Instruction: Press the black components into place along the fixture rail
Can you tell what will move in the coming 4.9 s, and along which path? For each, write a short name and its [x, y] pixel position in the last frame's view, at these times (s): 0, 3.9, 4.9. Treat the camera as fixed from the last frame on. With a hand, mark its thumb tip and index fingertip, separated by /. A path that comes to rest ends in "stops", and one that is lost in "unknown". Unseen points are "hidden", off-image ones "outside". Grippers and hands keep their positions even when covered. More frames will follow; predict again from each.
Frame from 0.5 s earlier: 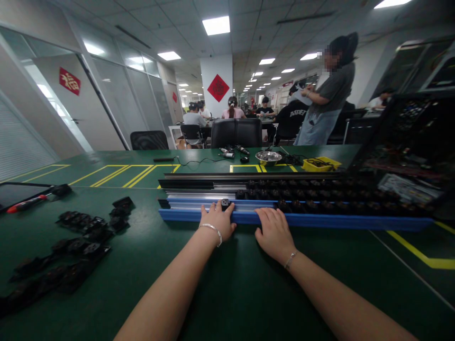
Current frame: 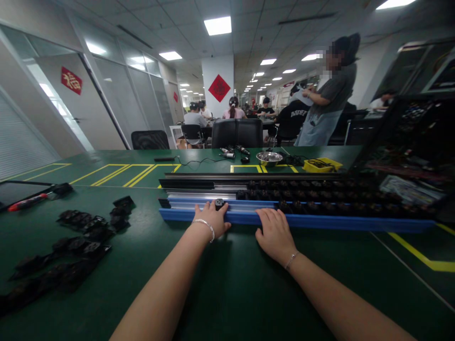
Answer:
black square component: [220, 204] [169, 200] [139, 208]
left hand: [231, 224]/[227, 204] [177, 202]/[176, 206] [161, 200]/[152, 207]

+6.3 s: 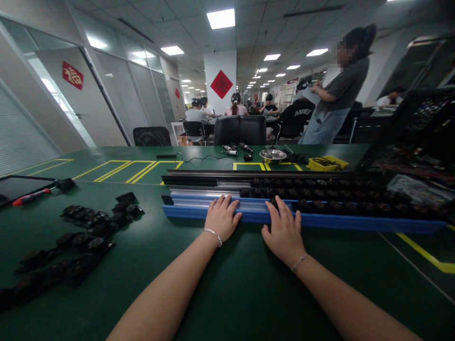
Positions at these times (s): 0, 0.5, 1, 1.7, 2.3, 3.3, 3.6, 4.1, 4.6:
black square component: [274, 203] [269, 204] [265, 203] [260, 210] [257, 211] [245, 213] [240, 213] [229, 212] [224, 211]
long blue fixture rail: [289, 219] [289, 219] [289, 219] [298, 219] [294, 221] [305, 236] stops
left hand: [241, 213]/[239, 202] [241, 213]/[239, 202] [240, 214]/[239, 204] [246, 232]/[238, 214] [237, 225]/[234, 220] [254, 240]/[254, 215] [247, 238]/[248, 214] [238, 233]/[236, 212] [236, 230]/[231, 210]
right hand: [268, 224]/[267, 203] [269, 223]/[271, 201] [271, 219]/[275, 200] [275, 225]/[268, 206] [273, 225]/[266, 213] [267, 237]/[255, 219] [267, 235]/[258, 220] stops

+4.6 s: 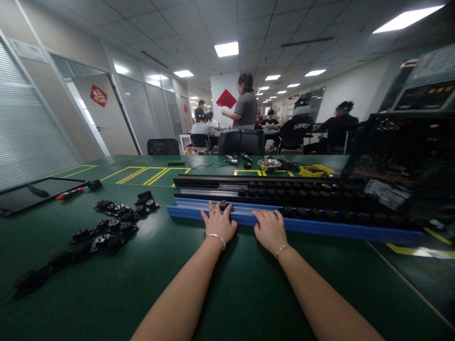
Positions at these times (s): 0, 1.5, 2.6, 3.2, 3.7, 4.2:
black square component: [224, 205] [204, 203] [193, 202] [187, 203] [183, 203] hidden
left hand: [233, 221]/[230, 205] [211, 205]/[211, 204] [198, 203]/[200, 202] [192, 202]/[195, 202] [187, 202]/[188, 201] unknown

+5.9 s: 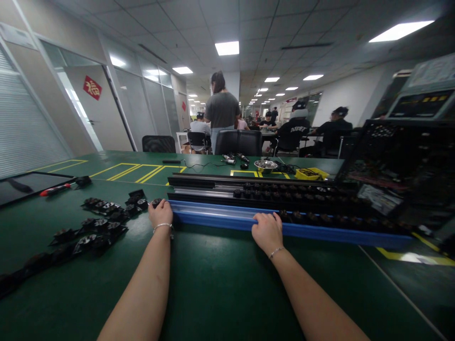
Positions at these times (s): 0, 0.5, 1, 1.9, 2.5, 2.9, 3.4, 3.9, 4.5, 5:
black square component: [156, 203] [143, 204] [130, 219] [134, 230] stops
black square component: [284, 216] [284, 216] [284, 216] hidden hidden hidden [264, 214] [262, 213] [258, 212] [255, 213]
left hand: [165, 201]/[165, 201] [148, 208]/[142, 207] [135, 214]/[120, 213] [174, 199]/[170, 190] [222, 211]/[222, 204] [222, 211]/[222, 205] unknown
right hand: [258, 224]/[252, 222] [258, 224]/[253, 222] [263, 222]/[257, 216] [267, 216]/[272, 202] [264, 216]/[269, 201] [262, 215]/[270, 202] [260, 216]/[265, 202] [259, 216]/[263, 203] [257, 218]/[259, 206] [256, 219]/[255, 208]

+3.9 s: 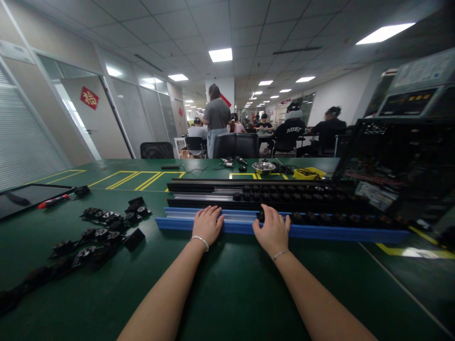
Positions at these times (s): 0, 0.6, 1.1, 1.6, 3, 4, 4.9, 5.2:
black square component: [261, 216] [258, 216] [254, 216] [250, 216] [237, 215] [229, 214] [217, 213] [213, 213]
left hand: [222, 216]/[222, 209] [222, 216]/[222, 209] [222, 216]/[223, 209] [222, 216]/[222, 208] [234, 235]/[243, 218] [231, 231]/[236, 217] [222, 232]/[224, 216] [218, 231]/[219, 216]
right hand: [259, 219]/[262, 206] [257, 221]/[258, 209] [256, 222]/[255, 211] [254, 224]/[252, 212] [249, 230]/[240, 216] [255, 228]/[249, 216] [256, 228]/[249, 220] [255, 228]/[249, 221]

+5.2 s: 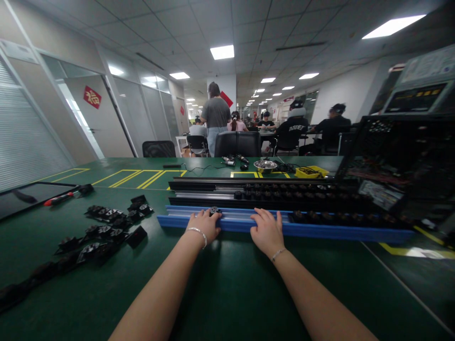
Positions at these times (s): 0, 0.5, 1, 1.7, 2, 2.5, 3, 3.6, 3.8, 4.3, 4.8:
black square component: [214, 211] [209, 210] [206, 211] [196, 210] [193, 210] [187, 209] [180, 208] [175, 208] [172, 207] [167, 207] [166, 207]
left hand: [219, 229]/[220, 214] [216, 227]/[215, 214] [216, 229]/[214, 211] [207, 224]/[203, 210] [203, 222]/[200, 210] [197, 220]/[194, 211] [190, 217]/[189, 210] [186, 212]/[182, 209] [183, 211]/[179, 209] [180, 208]/[175, 209] [178, 207]/[175, 210]

